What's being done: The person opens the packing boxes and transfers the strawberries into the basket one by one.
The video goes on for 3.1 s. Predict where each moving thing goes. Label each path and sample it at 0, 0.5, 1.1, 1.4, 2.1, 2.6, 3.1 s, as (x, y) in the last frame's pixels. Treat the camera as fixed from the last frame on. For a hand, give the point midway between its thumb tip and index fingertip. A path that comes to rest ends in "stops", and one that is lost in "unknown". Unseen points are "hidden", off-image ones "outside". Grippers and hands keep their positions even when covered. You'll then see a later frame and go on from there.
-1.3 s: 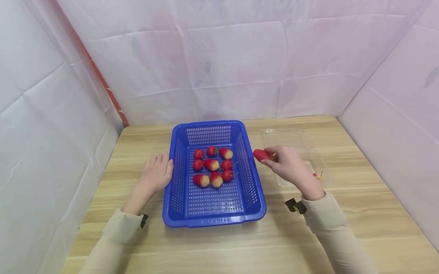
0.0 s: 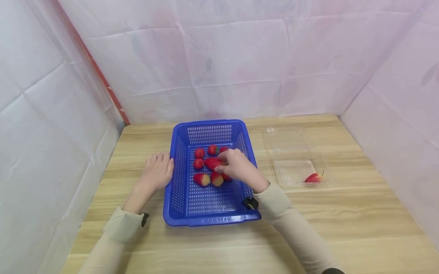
red and yellow strawberry with green leaves: (215, 164) (202, 179) (202, 192) stops
right hand: (222, 168) (209, 185) (208, 197) (207, 197) (208, 197) (208, 187) (214, 173)

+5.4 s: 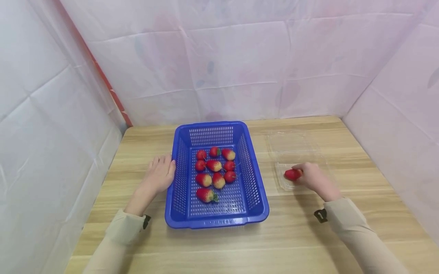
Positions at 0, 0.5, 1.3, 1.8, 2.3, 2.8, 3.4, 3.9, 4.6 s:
red and yellow strawberry: (294, 175) (290, 171) (293, 156) (291, 147) (273, 145) (253, 152) (232, 164) (220, 175) (222, 188)
right hand: (303, 177) (300, 174) (303, 157) (301, 149) (283, 147) (262, 154) (239, 167) (229, 180) (232, 190)

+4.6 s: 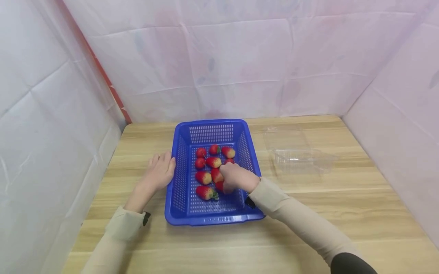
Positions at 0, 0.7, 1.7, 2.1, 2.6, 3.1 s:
right hand: (232, 188) (227, 195) (264, 162) stops

